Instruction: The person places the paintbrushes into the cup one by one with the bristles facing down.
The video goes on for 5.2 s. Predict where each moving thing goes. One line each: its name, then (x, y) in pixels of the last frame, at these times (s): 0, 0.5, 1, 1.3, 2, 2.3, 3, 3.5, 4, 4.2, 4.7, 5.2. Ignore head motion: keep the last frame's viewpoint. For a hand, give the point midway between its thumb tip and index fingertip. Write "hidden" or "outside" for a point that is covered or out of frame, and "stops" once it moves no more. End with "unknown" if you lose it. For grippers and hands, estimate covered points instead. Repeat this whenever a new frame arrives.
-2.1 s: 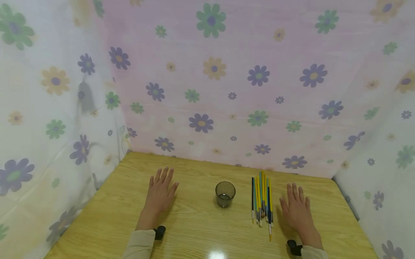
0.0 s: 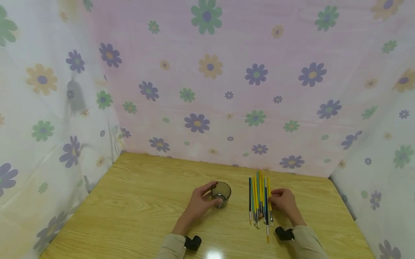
yellow paintbrush: (270, 196) (271, 197) (272, 198) (274, 197) (272, 193) (267, 186) (253, 178) (244, 175) (236, 181) (235, 183) stops
right hand: (266, 196) (267, 197) (268, 195) (270, 193) (270, 188) (263, 181) (250, 176) (237, 174) (231, 179) stops

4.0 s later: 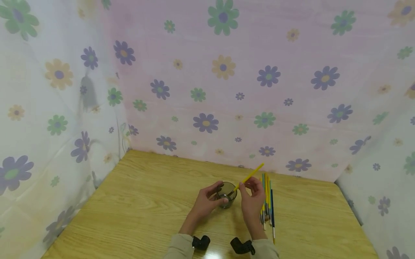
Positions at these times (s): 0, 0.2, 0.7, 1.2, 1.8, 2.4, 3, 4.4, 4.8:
right hand: (239, 180) (239, 182) (239, 182) (239, 183) (239, 185) (255, 192) (277, 194) (270, 207) (272, 205)

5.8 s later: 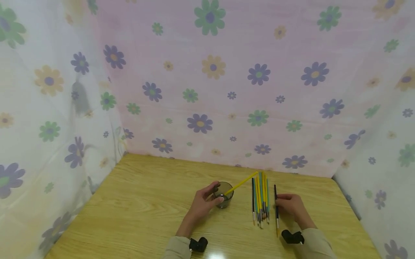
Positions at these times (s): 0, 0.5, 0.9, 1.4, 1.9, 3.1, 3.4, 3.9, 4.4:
dark blue paintbrush: (276, 209) (277, 208) (274, 205) (270, 195) (265, 182) (239, 180) (237, 182) stops
right hand: (272, 199) (275, 199) (272, 198) (269, 190) (264, 179) (237, 176) (236, 177) (235, 181) (241, 185)

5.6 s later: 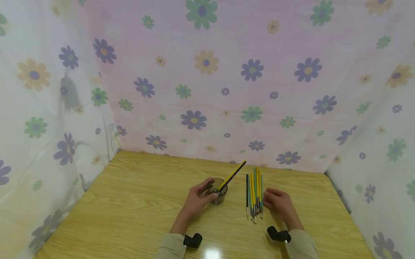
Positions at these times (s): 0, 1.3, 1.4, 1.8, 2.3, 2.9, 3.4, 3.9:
teal paintbrush: (262, 196) (267, 198) (267, 198) (267, 197) (268, 196) (257, 194) (253, 180) (244, 173)
right hand: (262, 191) (262, 196) (262, 196) (262, 195) (262, 195) (255, 191) (248, 179) (239, 173)

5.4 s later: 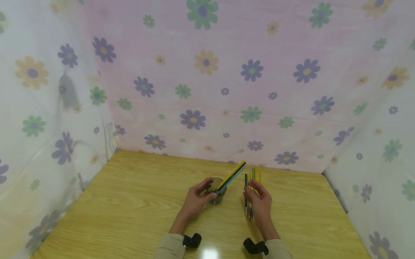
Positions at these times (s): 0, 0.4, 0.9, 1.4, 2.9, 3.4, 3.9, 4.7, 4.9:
thin yellow paintbrush: (261, 189) (261, 189) (261, 189) (261, 191) (268, 187) (262, 177) (251, 172) (239, 171) (235, 174)
right hand: (245, 183) (266, 186) (266, 187) (260, 186) (268, 180) (258, 174) (247, 170) (234, 171) (231, 172)

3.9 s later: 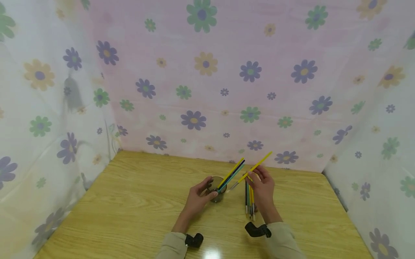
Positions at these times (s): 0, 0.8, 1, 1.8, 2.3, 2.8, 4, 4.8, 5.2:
thin yellow paintbrush: (250, 171) (239, 170) (236, 173) (229, 176) stops
right hand: (247, 169) (234, 170) (231, 171) (226, 176) (235, 181) (258, 183) (256, 189) (258, 187) (260, 186)

